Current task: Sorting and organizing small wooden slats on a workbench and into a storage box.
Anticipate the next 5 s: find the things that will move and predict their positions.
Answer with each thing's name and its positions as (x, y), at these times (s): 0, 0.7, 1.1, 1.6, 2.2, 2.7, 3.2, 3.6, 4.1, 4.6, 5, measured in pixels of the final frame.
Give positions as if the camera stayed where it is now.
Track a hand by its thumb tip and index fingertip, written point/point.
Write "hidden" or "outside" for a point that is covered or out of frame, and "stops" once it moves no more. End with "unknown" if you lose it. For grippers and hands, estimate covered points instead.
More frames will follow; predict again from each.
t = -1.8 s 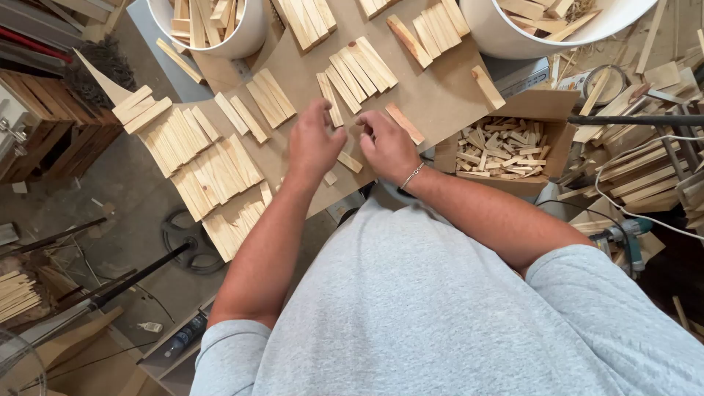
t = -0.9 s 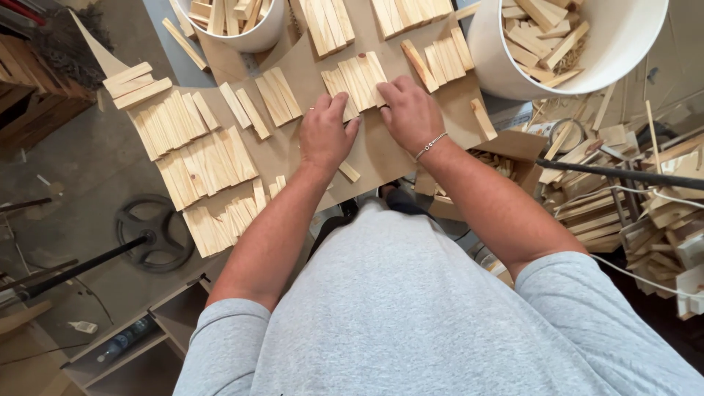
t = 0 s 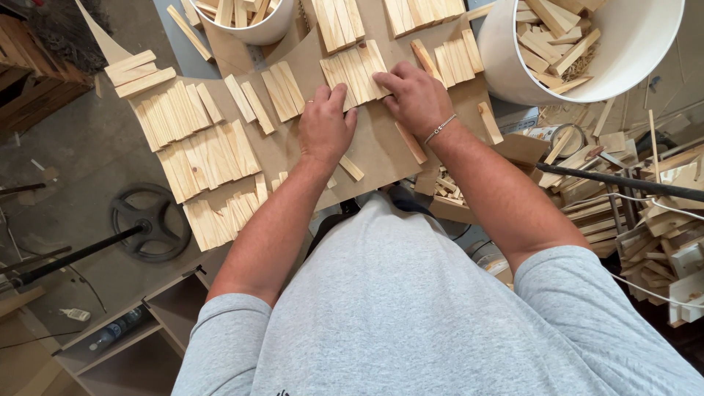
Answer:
reddish wooden slat: (410, 143) (410, 143) (410, 143) (410, 143) (410, 143) (405, 146) (378, 161) (363, 159) (276, 164) (387, 149) (388, 149)
left hand: (355, 111)/(343, 89) (354, 125)/(344, 101) (356, 124)/(344, 103) (354, 124)/(344, 102) (285, 149)/(272, 139) (151, 236)/(153, 235) (184, 263)/(187, 264) (185, 267)/(188, 269) (156, 245)/(155, 244) (139, 207)/(141, 203) (156, 194)/(150, 185)
right hand: (388, 96)/(377, 77) (388, 111)/(381, 91) (385, 115)/(380, 96) (388, 114)/(383, 95) (419, 129)/(421, 117) (402, 169)/(414, 150) (376, 187)/(389, 164) (367, 184)/(377, 172) (285, 177)/(300, 172) (376, 162)/(397, 148) (255, 188)/(245, 173)

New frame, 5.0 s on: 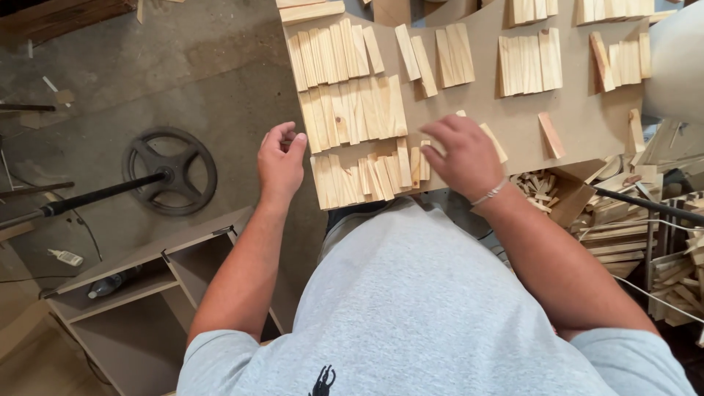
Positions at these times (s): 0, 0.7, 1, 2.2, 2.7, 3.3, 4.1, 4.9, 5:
small bunch of pale slats: (378, 108) (378, 108) (373, 107) (375, 107) (450, 88) outside outside hidden hidden
narrow bunch of pale slats: (395, 106) (395, 106) (389, 100) (394, 87) (399, 95) stops
pale wooden slat: hidden hidden (325, 119) (328, 125) (330, 124) (351, 146) (541, 66) outside outside
group of wide pale slats: (533, 10) (533, 10) (533, 10) (533, 10) (533, 10) (533, 10) (533, 10) outside outside
left hand: (302, 137)/(293, 126) (321, 151)/(304, 128) (340, 148)/(318, 141) (355, 157)/(338, 155) (347, 153)/(333, 146) (356, 171)/(347, 170) (539, 110)/(531, 106) (598, 20)/outside (589, 19)/outside
right hand: (422, 150)/(419, 132) (392, 138)/(380, 129) (374, 140)/(378, 128) (380, 137)/(391, 109) (443, 128)/(473, 101) (579, 6)/outside (538, 87)/(525, 80) (646, 20)/(651, 11) (640, 11)/(637, 10)

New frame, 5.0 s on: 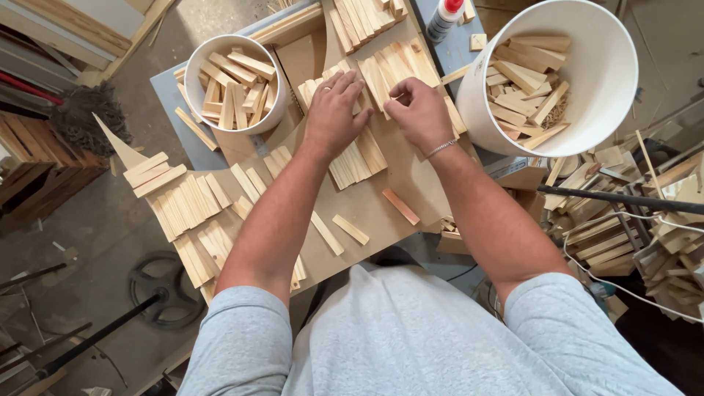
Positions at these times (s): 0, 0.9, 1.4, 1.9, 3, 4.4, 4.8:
row of pale wooden slats: (360, 161) (360, 161) (360, 161) (360, 161) (360, 161) (334, 167) (333, 168)
pale wooden slat: (334, 162) (334, 162) (334, 162) (334, 162) (334, 162) (314, 171) (312, 169)
bunch of knotty slats: (215, 241) (215, 241) (215, 241) (215, 241) (383, 161) (370, 153) (368, 152)
group of wide pale slats: (322, 88) (321, 101) (320, 108) stops
left hand: (372, 110)/(363, 79) (310, 117)/(308, 102) (305, 269)/(314, 261) (175, 279)/(166, 276) (214, 277)/(193, 269) (325, 203)/(317, 181) (325, 201)/(317, 180)
right hand: (389, 103)/(391, 101) (380, 86)/(368, 90) (372, 161)/(368, 160) (205, 301)/(211, 275) (370, 201)/(390, 185) (383, 186)/(381, 159) (379, 186)/(378, 153)

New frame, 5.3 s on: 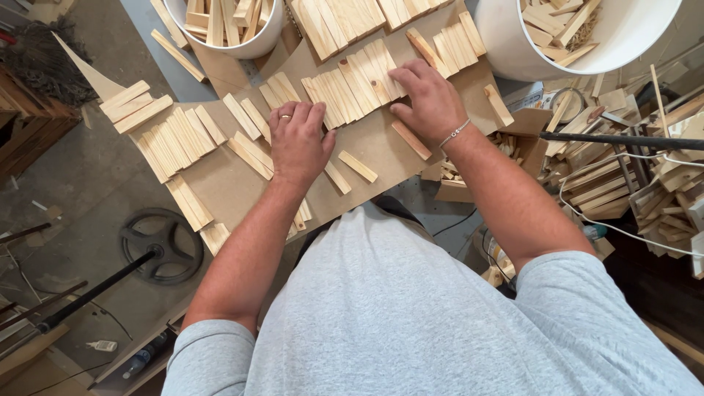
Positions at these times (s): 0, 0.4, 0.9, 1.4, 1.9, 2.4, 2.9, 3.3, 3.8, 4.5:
left hand: (331, 134)/(322, 108) (371, 132)/(366, 88) (374, 139)/(375, 94) (373, 129)/(373, 97) (378, 129)/(370, 101) (378, 128)/(373, 97) (388, 118)/(378, 92) (386, 117)/(381, 89) (387, 116)/(387, 86) (386, 115)/(386, 85)
right hand: (393, 108)/(392, 74) (413, 112)/(413, 100) (394, 122)/(391, 109) (379, 113)/(390, 116) (399, 110)/(390, 112) (388, 115)/(384, 106) (409, 93)/(406, 82) (424, 91)/(402, 85) (411, 89)/(405, 87) (399, 95)/(401, 89)

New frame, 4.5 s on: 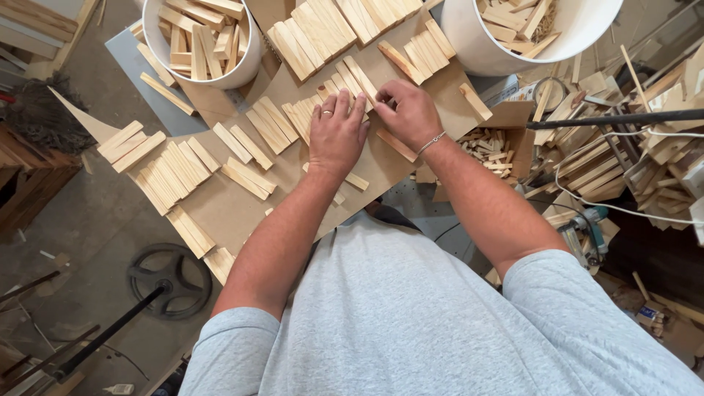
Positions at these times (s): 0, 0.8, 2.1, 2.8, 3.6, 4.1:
row of pale wooden slats: (315, 110) (319, 116) (328, 106) stops
pale wooden slat: (295, 121) (299, 126) (304, 115) (307, 118) stops
left hand: (367, 124)/(362, 95) (334, 161)/(315, 143) (355, 139)/(318, 114) (348, 145)/(313, 124) (171, 264)/(161, 265) (179, 259)/(183, 252)
right hand: (375, 104)/(377, 98) (369, 126)/(360, 94) (374, 125)/(367, 82) (370, 123)/(369, 89) (299, 229)/(291, 218) (169, 279)/(173, 239)

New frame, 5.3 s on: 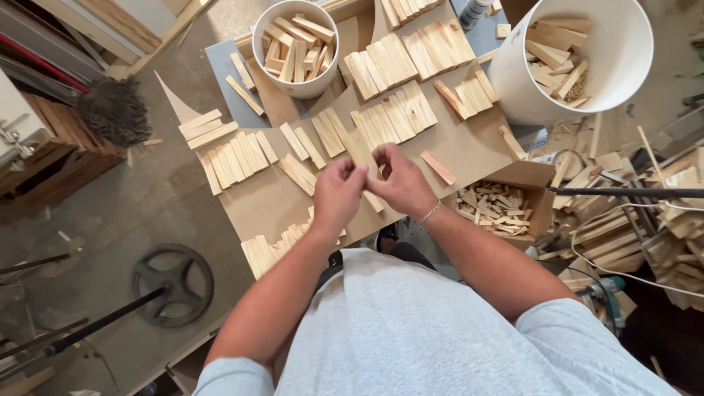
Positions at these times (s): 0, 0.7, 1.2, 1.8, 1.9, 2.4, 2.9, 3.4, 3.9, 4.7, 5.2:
pale wooden slat: (354, 152) (350, 89) stops
pale wooden slat: (364, 148) (427, 116) (438, 97) (415, 75) (417, 73) (420, 63) (421, 78) (417, 59) (417, 58) (413, 60) (402, 61)
left hand: (360, 168)/(363, 170) (361, 87)/(354, 89) (366, 88)/(356, 86) (374, 84)/(358, 80) (373, 84)/(356, 80) (379, 87)/(364, 83) (379, 88)/(363, 83) (376, 83)/(359, 81) (373, 83)/(359, 82) (370, 85)/(357, 81) (361, 87)/(355, 82)
right hand: (359, 177)/(372, 162) (446, 125)/(444, 118) (465, 106)/(463, 99) (445, 76)/(436, 74) (446, 72)/(438, 71) (446, 90)/(447, 86) (445, 80)/(443, 78) (457, 54)/(440, 53) (459, 61)/(440, 57) (444, 82)/(429, 74) (437, 77)/(423, 71)

